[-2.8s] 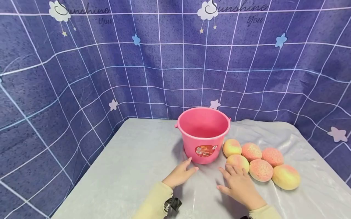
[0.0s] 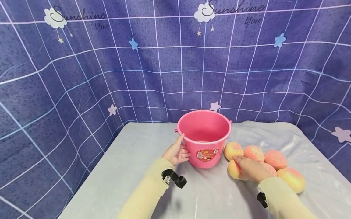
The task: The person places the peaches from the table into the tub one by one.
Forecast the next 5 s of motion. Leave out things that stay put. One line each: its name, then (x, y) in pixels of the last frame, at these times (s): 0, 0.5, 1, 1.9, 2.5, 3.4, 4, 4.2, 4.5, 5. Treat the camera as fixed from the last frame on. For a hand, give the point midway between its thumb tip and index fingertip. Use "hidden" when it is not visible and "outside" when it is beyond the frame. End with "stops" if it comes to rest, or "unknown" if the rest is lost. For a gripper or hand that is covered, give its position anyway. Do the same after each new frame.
yellow peach with red blush: (237, 169) (237, 169) (237, 169) (237, 169) (238, 170) (240, 163) (243, 157) (242, 154) (242, 150) (244, 147)
right hand: (232, 167) (232, 167) (232, 167) (232, 167) (234, 170) (234, 162) (237, 155) (236, 152) (236, 149) (237, 145)

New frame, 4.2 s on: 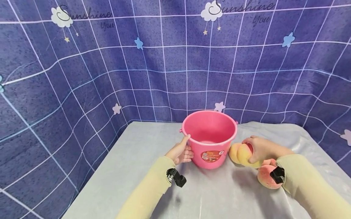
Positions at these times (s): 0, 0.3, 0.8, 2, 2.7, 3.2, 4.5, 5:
yellow peach with red blush: (248, 156) (249, 152) (251, 149) (255, 140) (252, 133) (247, 128) (226, 125) (223, 126)
right hand: (242, 154) (242, 150) (244, 147) (248, 138) (244, 131) (241, 126) (221, 123) (217, 124)

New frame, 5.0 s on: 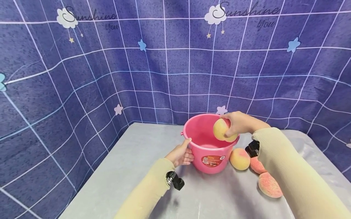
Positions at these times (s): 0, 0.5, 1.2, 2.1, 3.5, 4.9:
yellow peach with red blush: (224, 130) (222, 130) (218, 131) (217, 134) (215, 137) (215, 144)
right hand: (218, 128) (215, 128) (211, 129) (210, 133) (208, 134) (236, 134)

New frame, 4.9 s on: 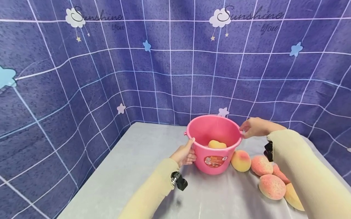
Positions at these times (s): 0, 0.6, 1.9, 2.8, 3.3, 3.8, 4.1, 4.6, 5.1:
right hand: (238, 135) (252, 146) (252, 177) (258, 184) (259, 189) (259, 188) (260, 188) (260, 188) (262, 188)

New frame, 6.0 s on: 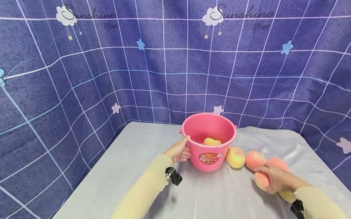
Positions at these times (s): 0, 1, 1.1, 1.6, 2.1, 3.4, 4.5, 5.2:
speckled pink peach: (265, 181) (263, 181) (264, 179) (261, 175) (261, 173) (260, 169) (262, 163) (263, 165)
right hand: (258, 182) (257, 181) (257, 180) (254, 176) (254, 174) (253, 170) (254, 165) (256, 166)

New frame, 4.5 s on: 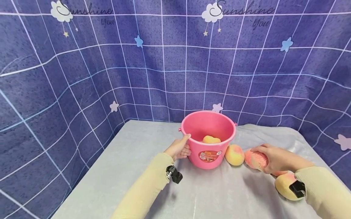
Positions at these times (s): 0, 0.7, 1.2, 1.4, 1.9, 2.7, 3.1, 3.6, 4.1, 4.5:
speckled pink peach: (261, 161) (262, 162) (262, 160) (262, 158) (262, 155) (260, 146) (258, 147) (255, 144) (253, 136) (249, 135)
right hand: (253, 162) (255, 164) (253, 159) (253, 157) (254, 155) (251, 146) (250, 147) (247, 143) (245, 136) (242, 135)

